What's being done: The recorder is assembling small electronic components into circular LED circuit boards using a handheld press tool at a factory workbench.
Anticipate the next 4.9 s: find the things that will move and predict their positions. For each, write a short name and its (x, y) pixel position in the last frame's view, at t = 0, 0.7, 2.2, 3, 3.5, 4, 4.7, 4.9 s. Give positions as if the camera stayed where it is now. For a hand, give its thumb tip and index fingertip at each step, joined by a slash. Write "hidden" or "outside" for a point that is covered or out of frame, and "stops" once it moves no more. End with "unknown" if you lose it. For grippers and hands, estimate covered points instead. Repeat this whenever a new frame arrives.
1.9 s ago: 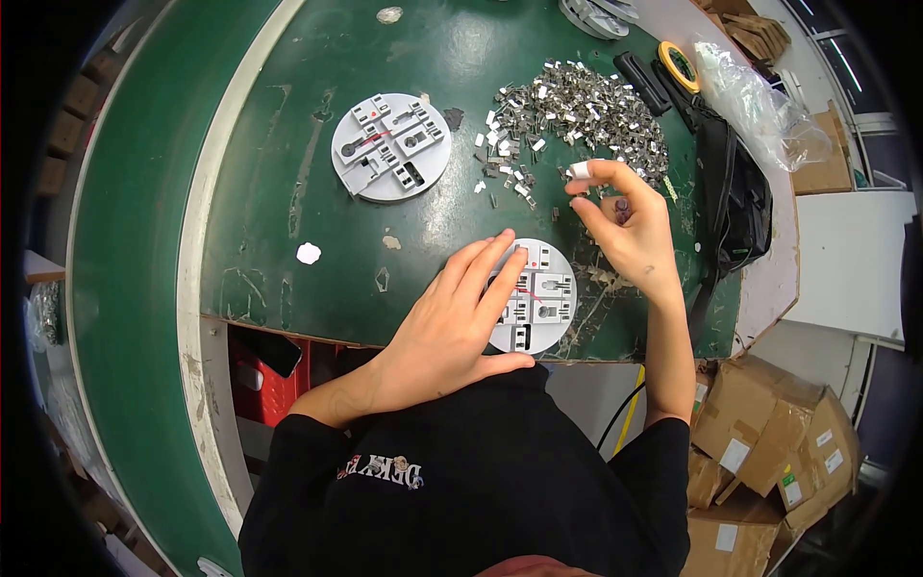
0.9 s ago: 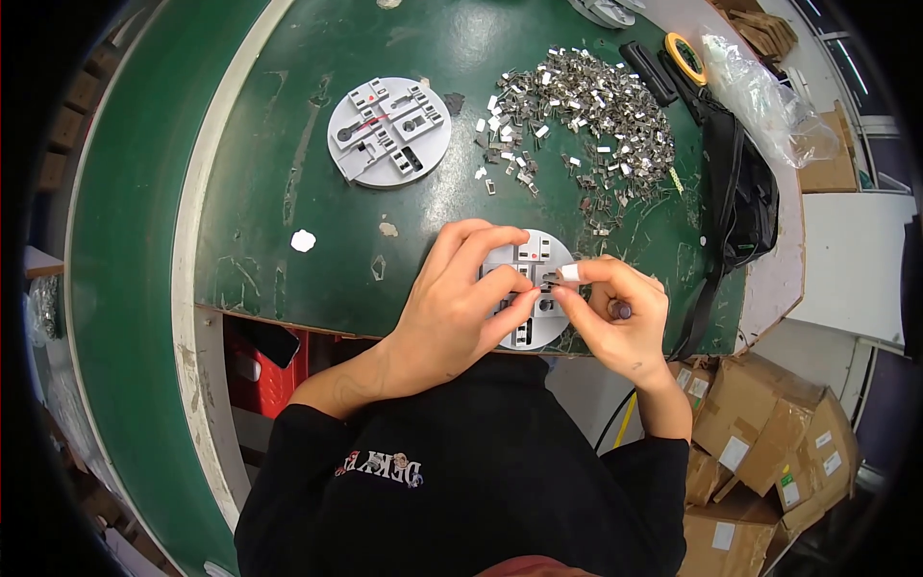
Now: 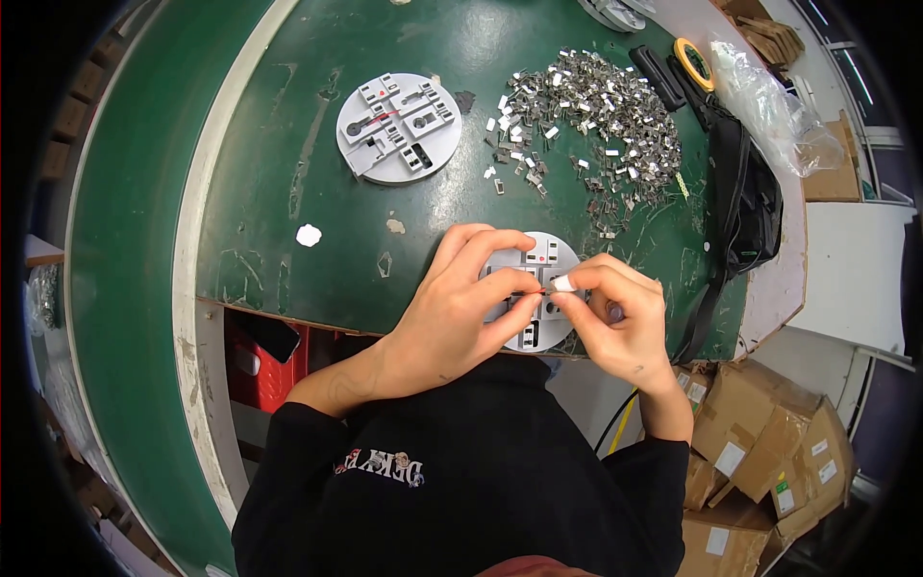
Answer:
purple-handled press tool: (611, 310) (561, 313) (641, 337) (666, 295) (649, 287) (656, 312) (664, 304) (661, 301)
left hand: (522, 300)/(530, 291) (509, 298)/(516, 289) (526, 348)/(539, 242) (517, 348)/(535, 241) stops
right hand: (562, 302)/(562, 287) (559, 299)/(549, 294) (613, 288)/(589, 348) (646, 259)/(621, 302) (621, 253)/(602, 297) (622, 269)/(604, 311) (622, 280)/(623, 325) (620, 276)/(622, 329)

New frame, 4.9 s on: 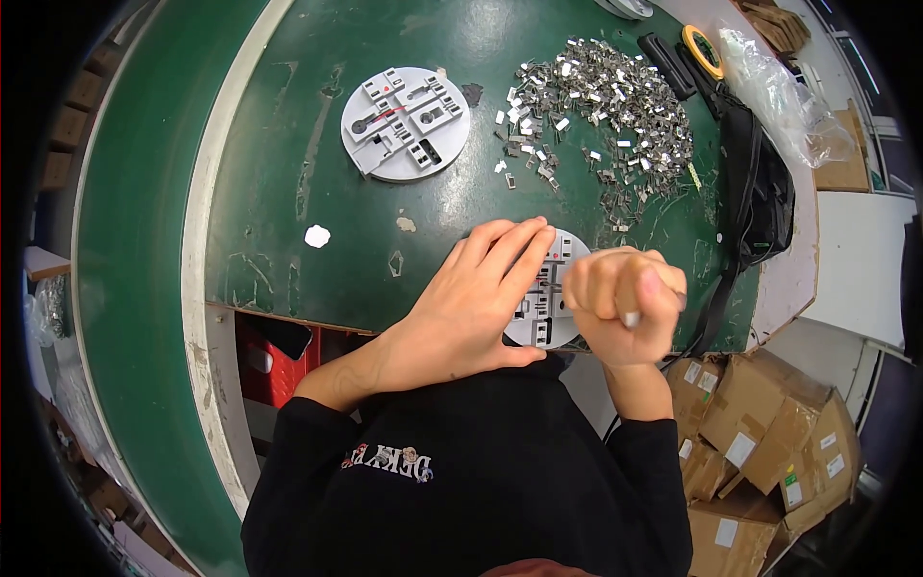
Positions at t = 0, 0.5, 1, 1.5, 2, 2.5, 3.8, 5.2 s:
round grey plastic housing: (539, 288) (519, 291) (134, 216) (141, 226) stops
round grey plastic housing: (405, 123) (405, 123) (405, 123) (422, 159) (538, 278) (530, 268) (512, 271) (507, 274)
purple-handled press tool: (676, 300) (727, 298) (596, 209) (560, 186) (638, 290) (617, 266) (600, 253) (554, 306)
small metal clip: hidden hidden hidden (526, 180) (572, 281) (555, 259) (537, 258) (514, 270)
left hand: (529, 345)/(551, 239) (503, 345)/(524, 229) (247, 166)/(174, 150) (439, 211)/(387, 100) (532, 315)/(541, 244) (517, 268)/(531, 260) (509, 274)/(518, 271) (494, 282)/(500, 270)
right hand: (636, 276)/(636, 327) (698, 284)/(681, 319) (556, 215)/(558, 202) (532, 192)/(537, 180) (583, 293)/(585, 280) (570, 273)/(570, 262) (552, 265)/(548, 258) (534, 274)/(531, 263)

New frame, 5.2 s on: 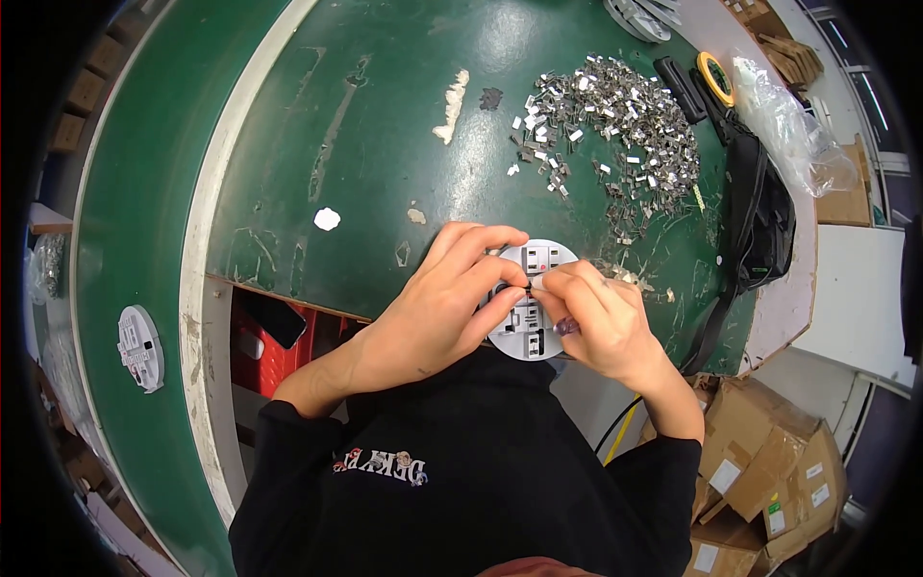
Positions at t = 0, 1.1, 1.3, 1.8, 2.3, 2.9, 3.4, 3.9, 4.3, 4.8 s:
round grey plastic housing: (531, 299) (531, 301) (532, 301) (533, 301) (535, 301) (535, 302) (530, 305) (533, 307) (528, 314) (529, 323)
purple-handled press tool: (567, 326) (668, 274) (661, 278) (672, 223) (639, 227) (626, 299) (614, 316) (616, 319) (610, 321) (590, 333)
small metal clip: hidden hidden hidden hidden (583, 223) (557, 290) (548, 301) (547, 303) (543, 307) (534, 315)
left hand: (510, 299)/(518, 289) (523, 358)/(533, 249) unknown
right hand: (548, 293)/(548, 283) (642, 237)/(616, 309) (629, 245)/(613, 311) (612, 205)/(616, 222) (592, 234)/(588, 221) (568, 308)/(567, 291) (556, 316)/(559, 305) (554, 320)/(559, 310) (554, 317)/(555, 309) (547, 325)/(548, 317)

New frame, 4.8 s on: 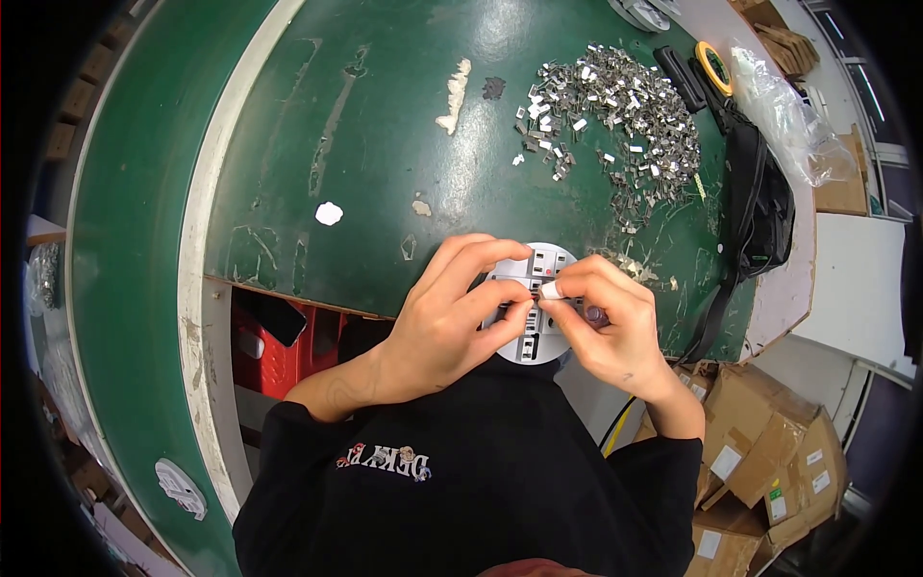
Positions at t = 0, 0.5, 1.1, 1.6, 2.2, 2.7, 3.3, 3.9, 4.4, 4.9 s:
purple-handled press tool: (594, 314) (582, 310) (722, 339) (659, 372) (711, 320) (696, 301) (676, 326) (668, 359) (676, 330) (627, 386)
left hand: (514, 303)/(519, 296) (512, 305)/(519, 295) (520, 351)/(546, 258) (522, 356)/(548, 250) (528, 312)/(554, 280) (523, 301)/(536, 298) (520, 320)/(545, 283) (521, 319)/(547, 282) (523, 351)/(551, 263) (515, 364)/(551, 261)
right hand: (550, 307)/(551, 298) (550, 307)/(555, 301) (633, 318)/(637, 355) (630, 330)/(602, 372) (715, 292)/(663, 316) (712, 279)/(648, 308) (677, 303)/(614, 324) (651, 324)/(602, 340) (654, 318)/(629, 351) (572, 350)/(582, 371)

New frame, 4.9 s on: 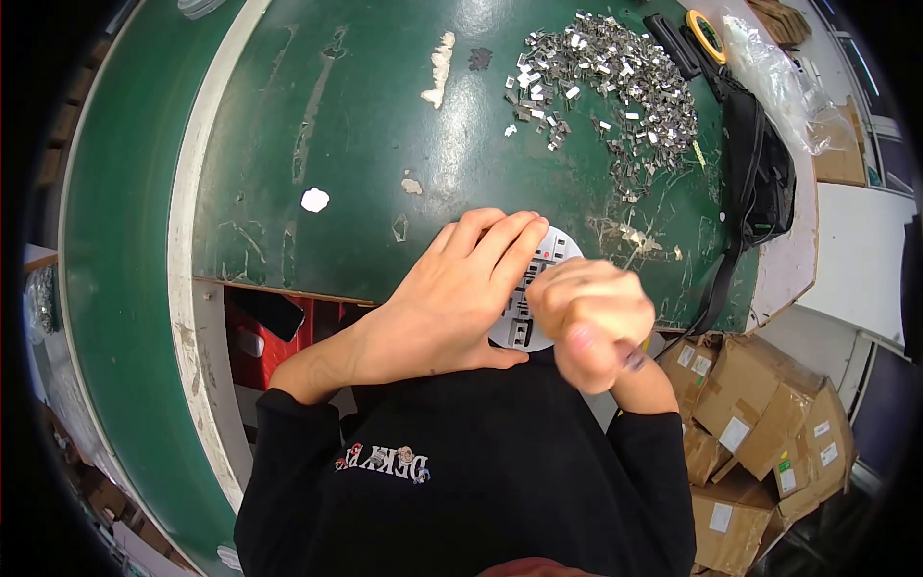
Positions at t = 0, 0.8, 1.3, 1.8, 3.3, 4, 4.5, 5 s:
round grey plastic housing: (528, 287) (118, 121) (117, 110) (84, 210) stops
round grey plastic housing: hidden outside outside (184, 22) (559, 261) (570, 268) (574, 282) (574, 282)
stack of round grey housings: hidden (186, 14) (186, 14) (187, 35) (413, 163) stops
purple-handled press tool: (630, 356) (679, 275) (698, 283) (693, 267) (637, 174) (656, 250) (649, 282) (642, 285)
small metal clip: hidden hidden hidden hidden (603, 166) (595, 249) (596, 276) (589, 281)
left hand: (514, 342)/(544, 231) (154, 122)/(271, 76) (146, 124)/(151, 131) (208, 37)/(159, 32) (535, 322)/(563, 217) (551, 309)/(570, 219) (560, 294)/(577, 281) (563, 289)/(573, 286)
right hand: (568, 318)/(581, 344) (639, 241)/(641, 284) (665, 258)/(660, 295) (656, 255)/(661, 284) (613, 183)/(613, 167) (608, 263)/(607, 249) (605, 292)/(607, 278) (600, 295)/(602, 283)

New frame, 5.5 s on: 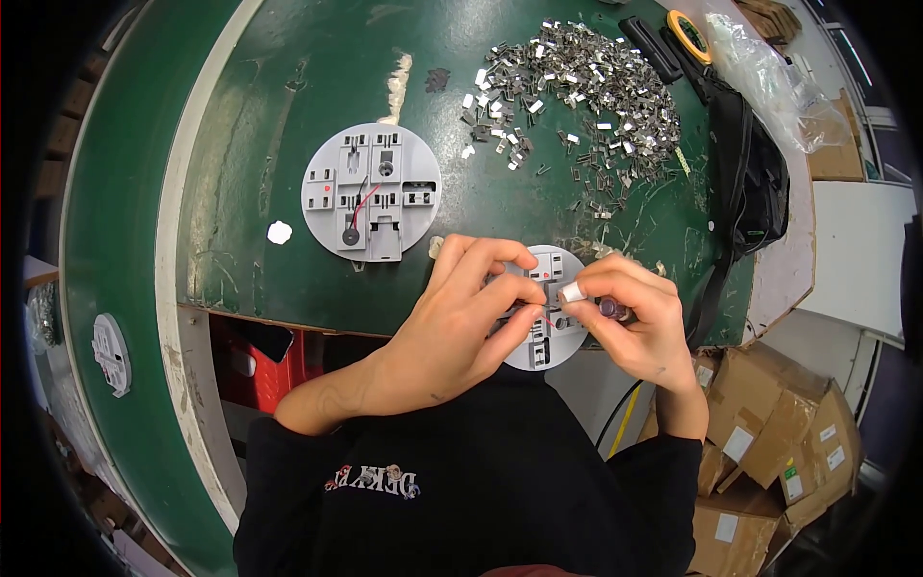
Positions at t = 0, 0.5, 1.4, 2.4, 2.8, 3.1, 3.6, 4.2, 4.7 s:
round grey plastic housing: (538, 307) (537, 308) (537, 307) (537, 304) (543, 285) stops
stack of round grey housings: (371, 192) (371, 192) (371, 192) (371, 192) (371, 192) (374, 197) (476, 289) (465, 274) (475, 291)
purple-handled press tool: (613, 309) (574, 333) (702, 252) (717, 231) (576, 180) (616, 172) (603, 233) (559, 307) (574, 284)
small metal clip: (557, 300) (536, 299) hidden hidden hidden hidden hidden hidden hidden
small metal clip: hidden hidden hidden hidden hidden (558, 169) (523, 245) (509, 296) (507, 286)
left hand: (525, 314)/(538, 305) (511, 314)/(519, 299) (532, 347)/(541, 266) (531, 362)/(542, 254) (508, 332)/(510, 223) (392, 270)/(372, 150) (482, 352)/(483, 252) (449, 301)/(461, 267) (464, 298)/(473, 286)
right hand: (571, 313)/(569, 298) (558, 315)/(555, 298) (672, 254)/(658, 300) (632, 206)/(624, 218) (562, 175)/(553, 162) (579, 185)/(570, 173) (539, 243)/(533, 228) (536, 307)/(532, 296) (525, 296)/(525, 280)

